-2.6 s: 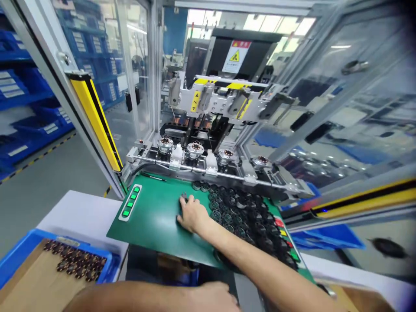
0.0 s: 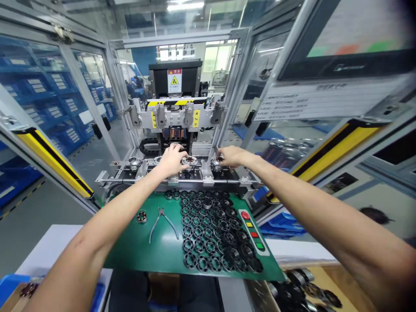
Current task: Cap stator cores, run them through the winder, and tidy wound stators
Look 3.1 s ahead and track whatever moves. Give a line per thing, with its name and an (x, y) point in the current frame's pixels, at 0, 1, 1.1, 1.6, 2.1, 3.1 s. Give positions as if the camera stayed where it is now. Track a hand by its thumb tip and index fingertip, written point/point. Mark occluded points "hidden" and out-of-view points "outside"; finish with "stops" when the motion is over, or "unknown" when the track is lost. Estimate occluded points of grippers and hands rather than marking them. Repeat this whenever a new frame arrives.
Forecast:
copper-wound stator: (188, 160) (191, 160) (191, 161) (192, 162) (192, 159) (139, 206)
copper-wound stator: (220, 159) (219, 160) (220, 159) (209, 193) (199, 235) (169, 241)
left hand: (188, 166)/(187, 159) (194, 167)/(190, 161) (194, 167)/(190, 162) (194, 169)/(191, 161) (195, 168)/(191, 161) (143, 211)/(136, 212)
right hand: (216, 165)/(218, 159) (216, 173)/(218, 170) (217, 169)/(220, 167) (214, 197)/(217, 203) (202, 247)/(205, 248) (165, 251)/(160, 234)

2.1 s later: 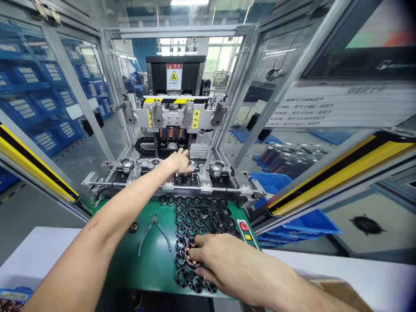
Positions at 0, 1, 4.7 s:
copper-wound stator: (189, 163) (126, 217) hidden
copper-wound stator: (192, 254) (157, 261) hidden
left hand: (191, 173)/(188, 165) (131, 223)/(123, 224) outside/(335, 296)
right hand: (195, 270)/(199, 272) (152, 274)/(147, 252) outside/(349, 311)

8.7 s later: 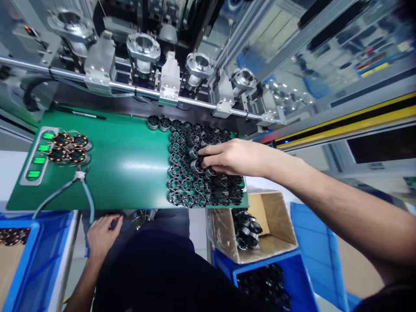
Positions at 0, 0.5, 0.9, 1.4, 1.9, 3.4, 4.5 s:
left hand: (120, 216)/(118, 218) (121, 214)/(118, 218) (121, 213)/(119, 216) (190, 227)/(186, 226) (271, 216)/(260, 212) (231, 271)/(234, 266) (286, 233)/(277, 229)
right hand: (211, 164)/(205, 170) (210, 161)/(205, 166) (208, 160)/(201, 163) (298, 214)/(290, 205) (280, 228)/(278, 217) (275, 235)/(272, 233) (328, 245)/(313, 231)

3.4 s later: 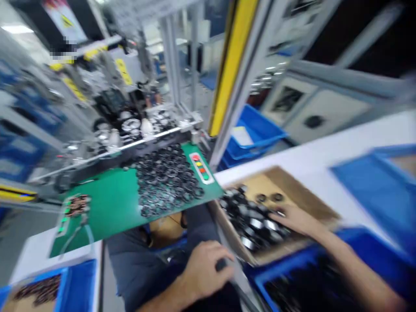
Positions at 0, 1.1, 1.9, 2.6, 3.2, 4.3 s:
steel stator core with black caps: hidden (259, 201) (98, 227) (88, 229) outside (110, 119)
steel stator core with black caps: hidden (307, 200) (197, 193) (201, 192) outside (143, 108)
left hand: (234, 277)/(236, 269) (267, 209)/(259, 208) (121, 222)/(117, 217) (115, 224)/(113, 218) (79, 213)/(90, 189) (126, 128)/(124, 121)
right hand: (254, 215)/(252, 214) (301, 202)/(299, 195) (200, 193)/(211, 186) (201, 193)/(215, 185) (81, 211)/(96, 185) (158, 115)/(151, 112)

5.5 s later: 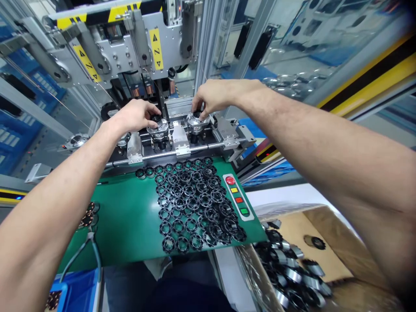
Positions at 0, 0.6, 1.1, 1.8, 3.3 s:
steel stator core with black caps: (156, 120) (163, 126) (160, 121) stops
steel stator core with black caps: (198, 111) (199, 119) (202, 115) stops
steel stator core with black caps: hidden hidden hidden (351, 238) (276, 243)
left hand: (157, 128)/(158, 116) (161, 139)/(160, 121) outside (352, 278)/(338, 262) (130, 257)/(124, 238)
right hand: (198, 119)/(193, 112) (205, 123)/(193, 116) (325, 220)/(321, 214) (337, 230)/(341, 225) (264, 245)/(274, 229)

